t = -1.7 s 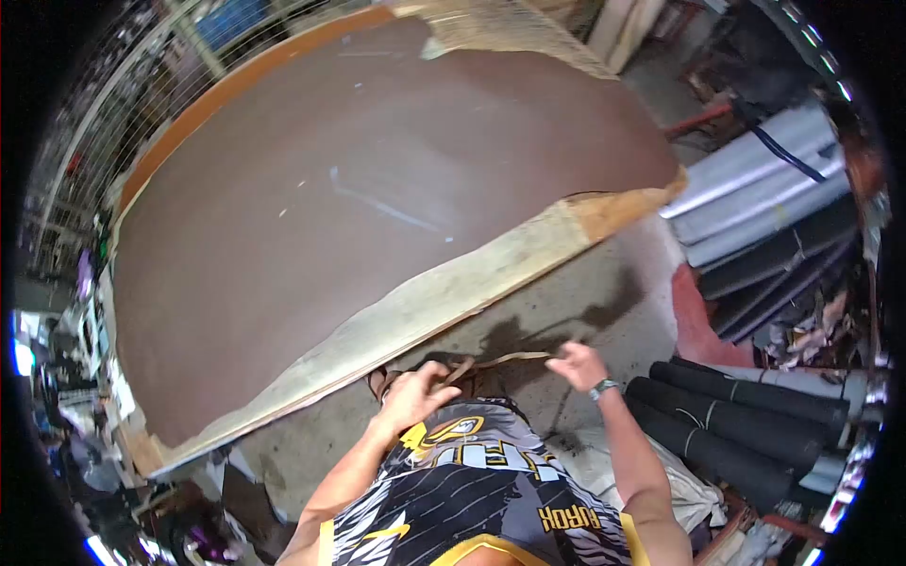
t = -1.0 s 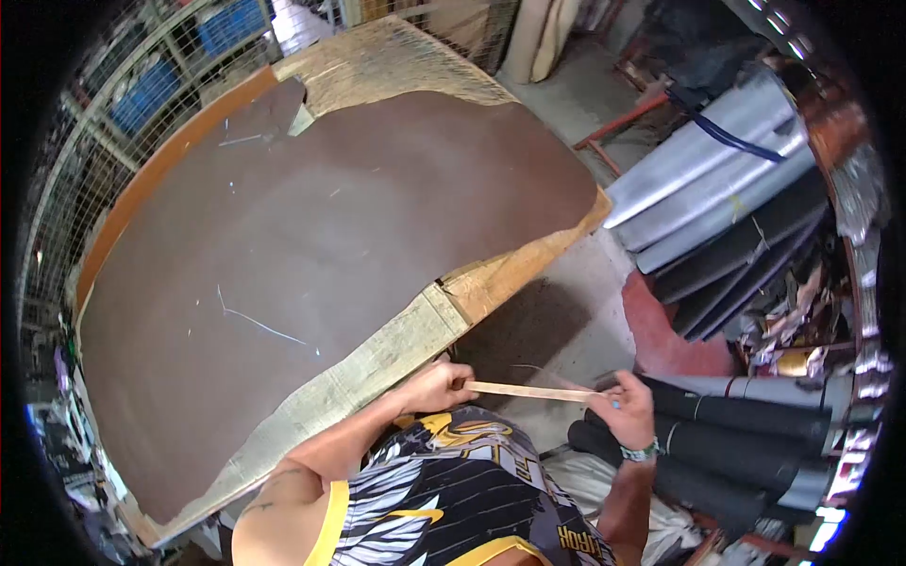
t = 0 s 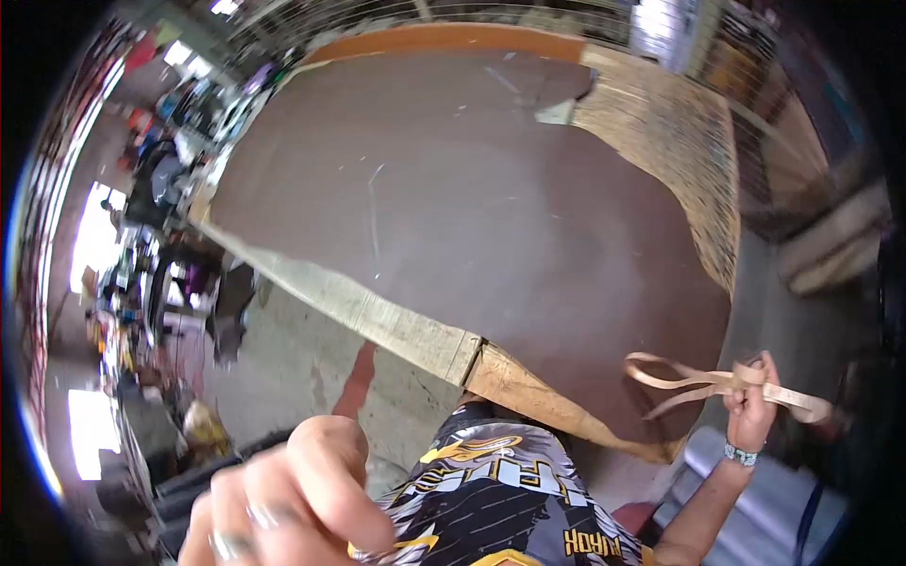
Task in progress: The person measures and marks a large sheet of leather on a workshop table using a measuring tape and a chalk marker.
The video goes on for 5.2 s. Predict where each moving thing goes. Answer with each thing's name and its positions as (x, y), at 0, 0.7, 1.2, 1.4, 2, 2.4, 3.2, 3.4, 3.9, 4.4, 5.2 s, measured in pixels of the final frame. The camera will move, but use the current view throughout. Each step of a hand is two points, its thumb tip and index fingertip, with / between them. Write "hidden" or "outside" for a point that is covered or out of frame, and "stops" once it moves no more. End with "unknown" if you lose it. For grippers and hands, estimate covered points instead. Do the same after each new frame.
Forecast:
tan measuring tape: (722, 382) (665, 448) (631, 479) (669, 479) (754, 434) (705, 465) (395, 520) (357, 480) (269, 359) (209, 238) (324, 235)

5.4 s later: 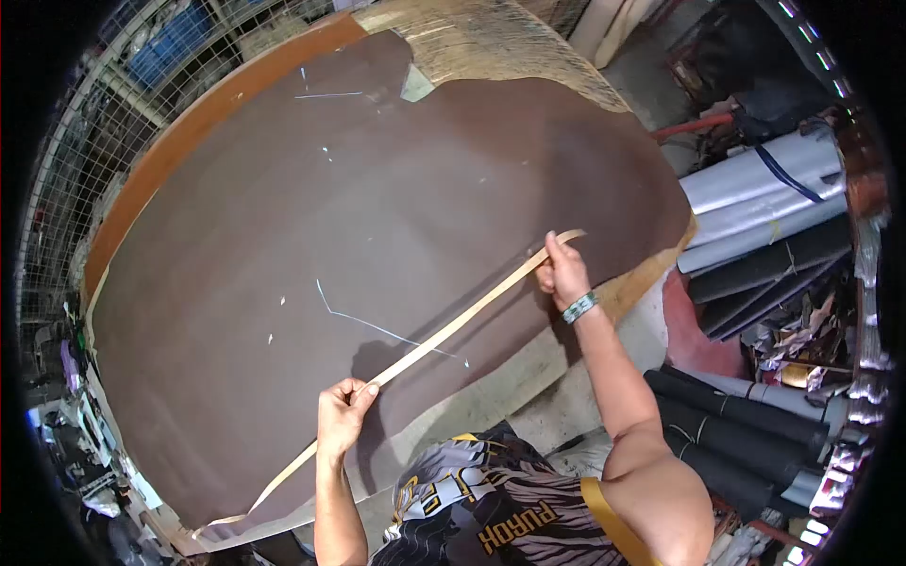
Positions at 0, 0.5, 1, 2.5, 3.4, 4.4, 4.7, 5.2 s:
tan measuring tape: (411, 357) (409, 276) (455, 215) (348, 268) (241, 330) (259, 311) (317, 272) (286, 274)
left hand: (373, 387)/(369, 399) (354, 332)/(351, 338) (410, 246)/(405, 253) (257, 335)/(256, 337) (164, 392)/(163, 395) (160, 389)/(156, 395) stops
right hand: (551, 232)/(551, 255) (573, 135)/(562, 150) (582, 143)/(603, 149) (541, 139)/(581, 148) (536, 134)/(564, 151) unknown

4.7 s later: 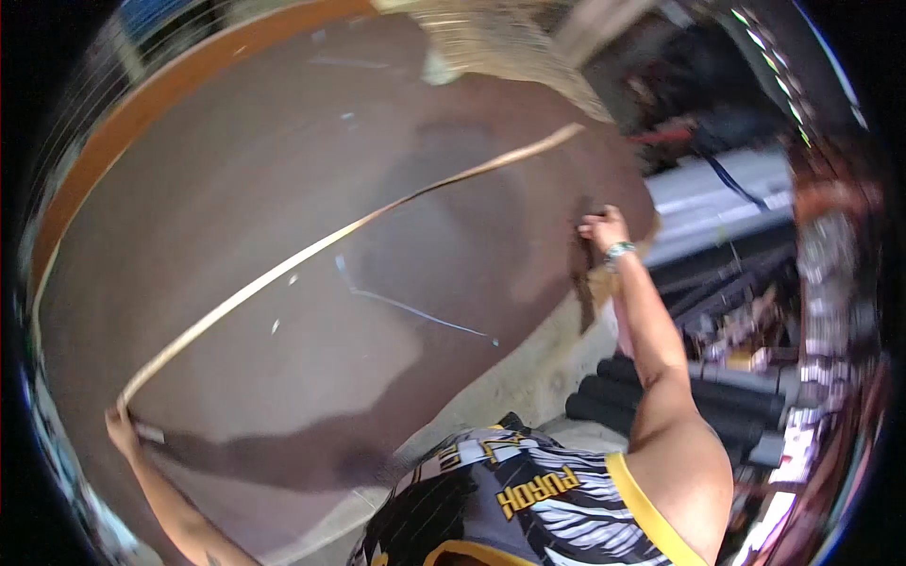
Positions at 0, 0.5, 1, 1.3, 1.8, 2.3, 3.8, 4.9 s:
tan measuring tape: (304, 255) (272, 256) (206, 315) (197, 325) (167, 357) (138, 377) (161, 358) outside
small chalk marker: hidden hidden hidden hidden (185, 429) (106, 316) hidden hidden
left hand: (121, 395)/(117, 404) (121, 393)/(121, 404) (122, 402)/(118, 410) (121, 402)/(120, 412) (119, 405)/(119, 413) (118, 405)/(118, 416) (118, 403)/(118, 413) outside
right hand: (591, 222)/(601, 203) (526, 403)/(539, 382) (478, 436)/(481, 420) (432, 436)/(436, 422) (190, 434)/(184, 415) (111, 321)/(107, 315) (134, 356)/(128, 347) (136, 358)/(133, 352)

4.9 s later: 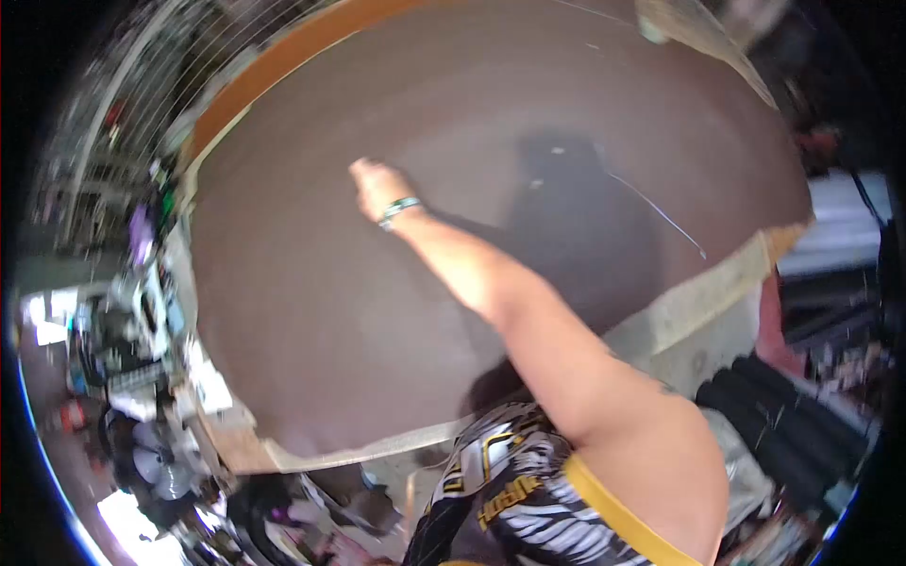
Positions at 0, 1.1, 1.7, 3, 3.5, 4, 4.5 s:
tan measuring tape: (411, 490) (527, 384) hidden (368, 454) (434, 452) (473, 481) (479, 486)
large brown leather sheet: (481, 191) (481, 191) (481, 191) (481, 191) (369, 241) (326, 278) (296, 285)
left hand: (389, 541)/(390, 545) (411, 494)/(411, 492) (446, 472)/(446, 464) (187, 366)/(195, 353) (187, 323)/(202, 314) (171, 351)/(171, 340) (169, 354)/(171, 343)
right hand: (367, 182)/(366, 176) (585, 239)/(591, 229) (425, 423)/(428, 423) (423, 498)/(435, 498) (480, 502)/(484, 511) (484, 497)/(490, 501) (488, 495)/(492, 504)

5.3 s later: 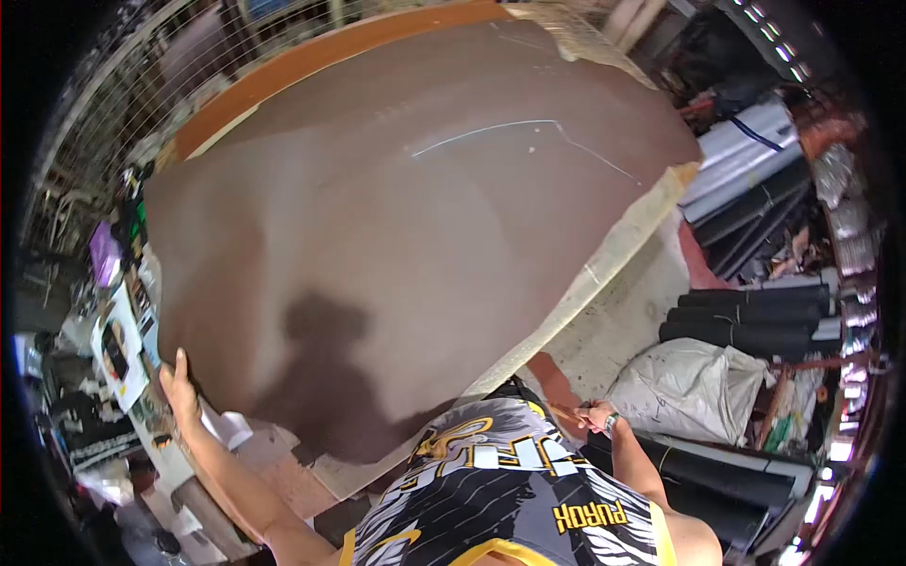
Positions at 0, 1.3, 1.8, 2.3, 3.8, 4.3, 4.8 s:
tan measuring tape: (563, 412) (560, 408) (561, 406) (559, 405) (643, 331) (692, 229) (733, 202)
large brown leather sheet: (403, 212) (426, 203) (423, 205) (421, 208) (465, 166) stops
left hand: (179, 349)/(179, 344) (178, 348)/(176, 342) (178, 349)/(176, 340) (178, 349)/(176, 341) (653, 312)/(646, 320) (623, 173)/(609, 188) unknown
right hand: (575, 412)/(581, 419) (571, 409)/(576, 414) (569, 407)/(576, 415) (568, 407)/(573, 415) (690, 320)/(686, 310) (755, 245)/(754, 220) unknown

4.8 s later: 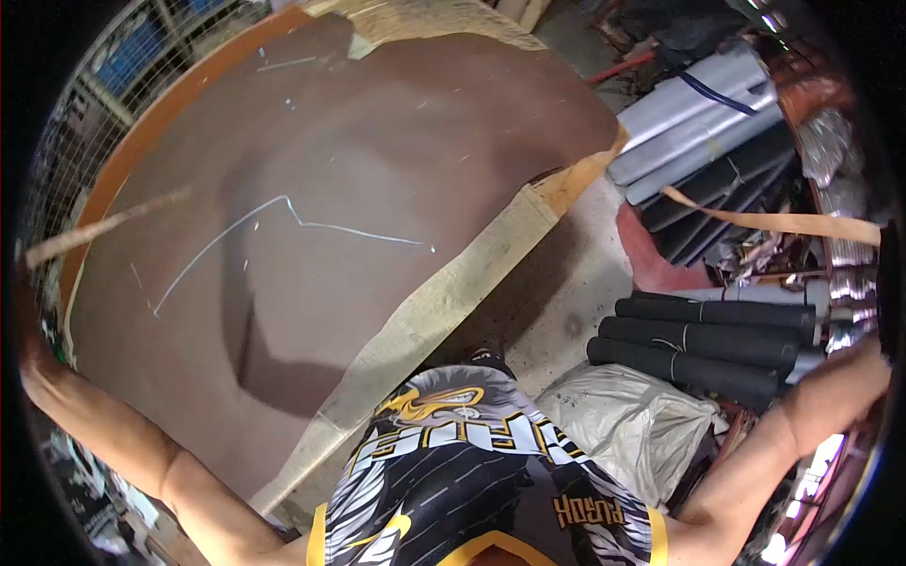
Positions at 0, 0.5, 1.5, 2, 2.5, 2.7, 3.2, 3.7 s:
tan measuring tape: (518, 374) (668, 282) (648, 266) stops
large brown leather sheet: (304, 226) (304, 226) (304, 204) (293, 200) (301, 162) (333, 142) (330, 157) (333, 169)

